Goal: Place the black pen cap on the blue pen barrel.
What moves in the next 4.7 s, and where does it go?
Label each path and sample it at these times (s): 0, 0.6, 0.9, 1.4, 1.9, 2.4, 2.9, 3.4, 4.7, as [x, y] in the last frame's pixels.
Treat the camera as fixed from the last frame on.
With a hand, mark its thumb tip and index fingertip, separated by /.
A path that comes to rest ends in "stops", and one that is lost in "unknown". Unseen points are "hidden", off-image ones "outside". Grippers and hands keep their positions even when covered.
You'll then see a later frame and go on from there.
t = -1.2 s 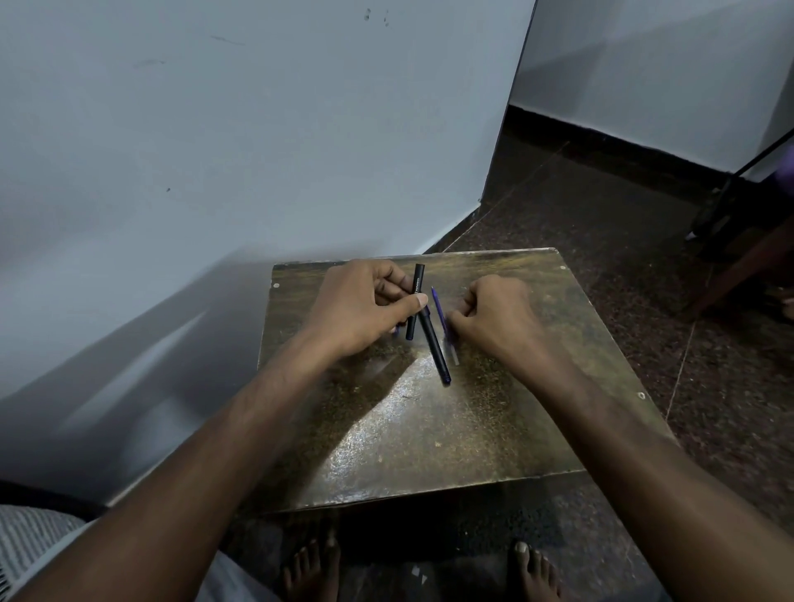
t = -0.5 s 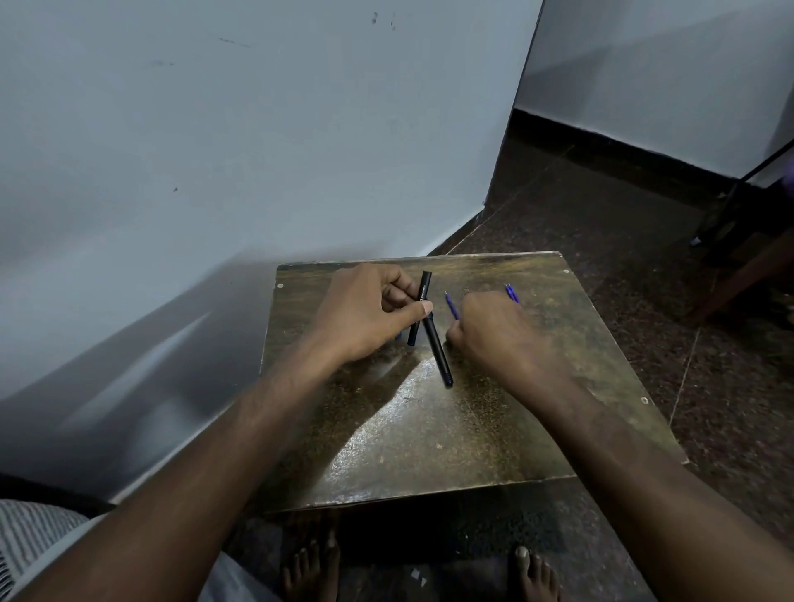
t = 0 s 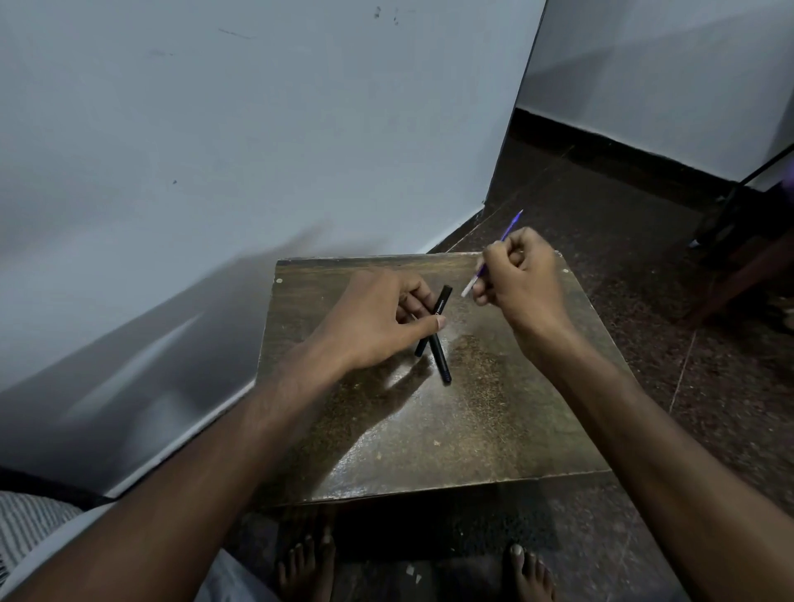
black pen barrel: [433, 320] [420, 306] [363, 278] [375, 272] [411, 294] [422, 314] [413, 313] [414, 313] [429, 330]
blue ink refill: [493, 253] [448, 243] [367, 224] [378, 231] [427, 260] [449, 275] [441, 275] hidden hidden
pen grip section with blue tip: [397, 321] [397, 321] [397, 321] [392, 318] [473, 229] [481, 227] [462, 236] [442, 262] [448, 276]
left hand: [441, 323]/[437, 309] [432, 306]/[426, 296] [374, 269]/[359, 269] [386, 268]/[371, 269] [415, 295]/[410, 289] [432, 315]/[429, 306] [426, 312]/[424, 306] [424, 309]/[423, 304] [441, 324]/[436, 321]
right hand: [492, 252]/[496, 258] [460, 253]/[458, 267] [396, 317]/[397, 284] [384, 340]/[391, 307] [456, 250]/[478, 217] [465, 243]/[489, 210] [453, 245]/[465, 220] [437, 268]/[437, 256] [446, 243]/[443, 271]

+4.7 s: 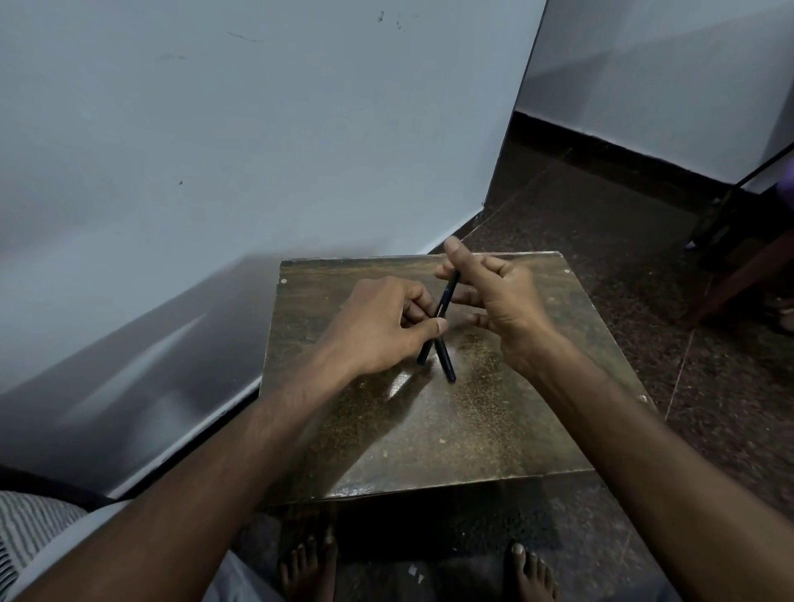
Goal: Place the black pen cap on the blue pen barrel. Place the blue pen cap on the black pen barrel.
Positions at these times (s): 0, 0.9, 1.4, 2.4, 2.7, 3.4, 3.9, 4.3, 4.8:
black pen barrel: [434, 329] [419, 321] [382, 315] [396, 307] [398, 308] [410, 304] [421, 306] [411, 337] [418, 342]
pen grip section with blue tip: [454, 276] [433, 273] [391, 265] [433, 274] [435, 276] hidden hidden hidden hidden
black pen cap with blue clip: [408, 306] [408, 306] [408, 306] [477, 252] [471, 256] [447, 261] [443, 246] [402, 289] [415, 301]
left hand: [446, 323]/[441, 320] [432, 306]/[429, 312] [392, 300]/[387, 319] [403, 298]/[404, 307] [403, 301]/[405, 310] [420, 298]/[415, 318] [435, 286]/[432, 306] [418, 326]/[409, 324] [428, 328]/[412, 328]
right hand: [451, 243]/[448, 271] [438, 253]/[432, 263] [415, 307]/[411, 264] [461, 264]/[472, 243] [456, 268]/[467, 245] [442, 272]/[438, 265] [432, 273]/[432, 277] [432, 314]/[446, 322] [433, 322]/[444, 331]

